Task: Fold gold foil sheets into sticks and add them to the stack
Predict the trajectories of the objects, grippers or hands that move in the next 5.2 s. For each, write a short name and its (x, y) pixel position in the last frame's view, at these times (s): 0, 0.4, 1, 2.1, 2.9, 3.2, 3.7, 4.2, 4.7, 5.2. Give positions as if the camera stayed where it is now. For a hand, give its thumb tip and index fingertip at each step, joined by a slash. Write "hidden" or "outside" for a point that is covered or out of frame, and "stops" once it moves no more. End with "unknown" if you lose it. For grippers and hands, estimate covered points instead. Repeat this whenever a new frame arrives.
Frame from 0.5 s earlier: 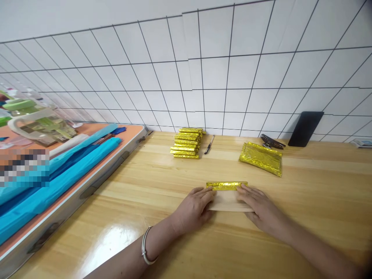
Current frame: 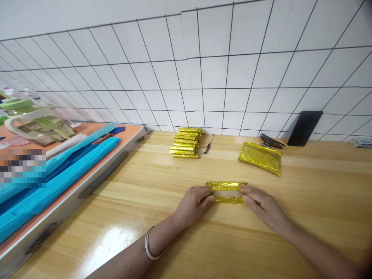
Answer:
gold foil sheet with tan backing: (227, 192) (227, 192) (230, 192) (228, 194) (226, 198) (226, 198) (227, 199) stops
left hand: (213, 197)/(216, 195) (213, 197)/(211, 195) (213, 200)/(222, 193) (215, 202)/(223, 196) (219, 220)/(226, 206) (222, 227)/(228, 207) (222, 228)/(229, 208) (222, 228)/(229, 209) (223, 227)/(231, 208) (222, 227)/(229, 204)
right hand: (247, 199)/(242, 199) (244, 195)/(246, 198) (244, 196)/(240, 188) (243, 198)/(236, 192) (237, 183)/(229, 178) (235, 185)/(230, 180) (234, 207)/(230, 189) (238, 207)/(232, 191) (237, 208)/(233, 192) (236, 221)/(231, 205)

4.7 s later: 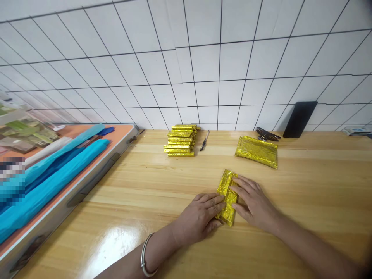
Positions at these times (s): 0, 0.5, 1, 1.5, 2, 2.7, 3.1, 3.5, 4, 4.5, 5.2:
gold foil sheet with tan backing: (227, 197) (228, 196) (227, 196) (228, 196) (228, 196) (232, 198) (233, 197) stops
left hand: (222, 224)/(229, 205) (221, 225)/(227, 202) (220, 225)/(225, 209) (219, 233)/(225, 211) (217, 237)/(228, 211) (223, 212)/(231, 190) (231, 212)/(233, 190) (232, 213)/(235, 190) (235, 217)/(235, 189) (237, 218)/(236, 189) (237, 219)/(240, 192)
right hand: (236, 204)/(231, 188) (235, 218)/(229, 202) (236, 216)/(228, 206) (237, 216)/(227, 207) (239, 214)/(228, 207) (238, 212)/(239, 208) (239, 212)/(240, 205) (241, 211)/(235, 197) (243, 214)/(236, 199) (240, 216)/(235, 199) (239, 215)/(237, 195)

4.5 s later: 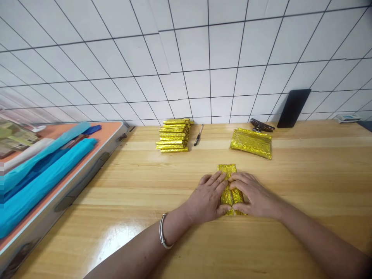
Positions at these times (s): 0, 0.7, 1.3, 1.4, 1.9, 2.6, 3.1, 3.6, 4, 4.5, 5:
gold foil sheet with tan backing: (230, 189) (231, 189) (231, 190) (231, 190) (232, 190) (232, 191) (231, 192) (233, 194) stops
left hand: (232, 209)/(231, 182) (233, 210)/(235, 184) (232, 210)/(235, 184) (232, 210)/(235, 185) (231, 209)/(235, 186) (232, 210)/(235, 188) (233, 224)/(235, 193) (232, 266)/(239, 221) (234, 201)/(240, 191) (244, 222)/(246, 188) (251, 275)/(251, 214)
right hand: (236, 207)/(231, 191) (235, 207)/(233, 187) (235, 209)/(231, 182) (235, 210)/(231, 181) (235, 209)/(229, 175) (228, 193)/(216, 174) (228, 185)/(216, 173) (229, 184)/(216, 174) (230, 180)/(217, 171) unknown

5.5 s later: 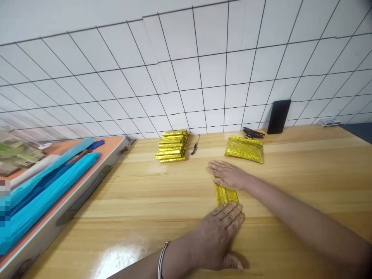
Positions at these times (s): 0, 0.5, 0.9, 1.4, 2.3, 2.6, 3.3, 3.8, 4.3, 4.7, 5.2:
left hand: (247, 273)/(245, 217) (249, 271)/(246, 216) (249, 269)/(244, 218) (247, 270)/(246, 219) (235, 243)/(240, 207) (235, 243)/(242, 212) (236, 245)/(242, 213) (234, 245)/(242, 212) (233, 246)/(241, 210) (230, 261)/(236, 216) (219, 234)/(230, 214)
right hand: (216, 182)/(208, 169) (214, 171)/(209, 162) (219, 217)/(206, 195) (211, 187)/(202, 173) unknown

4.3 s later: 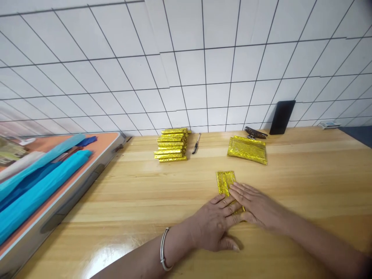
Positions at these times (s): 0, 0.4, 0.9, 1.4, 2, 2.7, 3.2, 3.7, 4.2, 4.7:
left hand: (242, 253)/(248, 214) (239, 270)/(243, 220) (226, 240)/(237, 218) (224, 214)/(232, 204) (227, 213)/(228, 191) (227, 214)/(229, 195) (226, 227)/(233, 199) (224, 212)/(232, 201) (224, 216)/(231, 209) (224, 214)/(227, 213)
right hand: (241, 214)/(230, 189) (242, 215)/(231, 192) (242, 218)/(232, 193) (242, 219)/(231, 188) (244, 223)/(231, 189) (253, 215)/(238, 212) (249, 208)/(242, 208) (248, 218)/(240, 205) (245, 210)/(236, 209) (244, 213)/(235, 210)

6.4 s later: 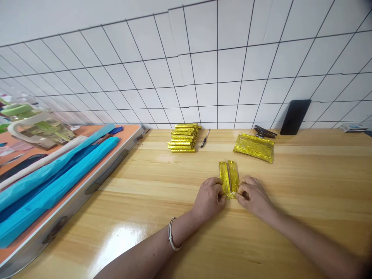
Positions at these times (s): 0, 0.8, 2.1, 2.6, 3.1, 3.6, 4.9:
gold foil sheet with tan backing: (230, 179) (229, 179) (229, 179) (233, 180) (233, 181) (234, 181) (218, 186)
left hand: (222, 196)/(223, 197) (230, 209)/(234, 205) (231, 214)/(235, 205) (230, 210)/(229, 198) (220, 191)/(219, 188) (220, 195)/(222, 181) (210, 175)/(217, 170)
right hand: (239, 195)/(241, 197) (239, 195)/(242, 196) (242, 192)/(244, 193) (242, 202)/(238, 201) (252, 183)/(248, 170) (247, 190)/(244, 167) (241, 209)/(229, 191)

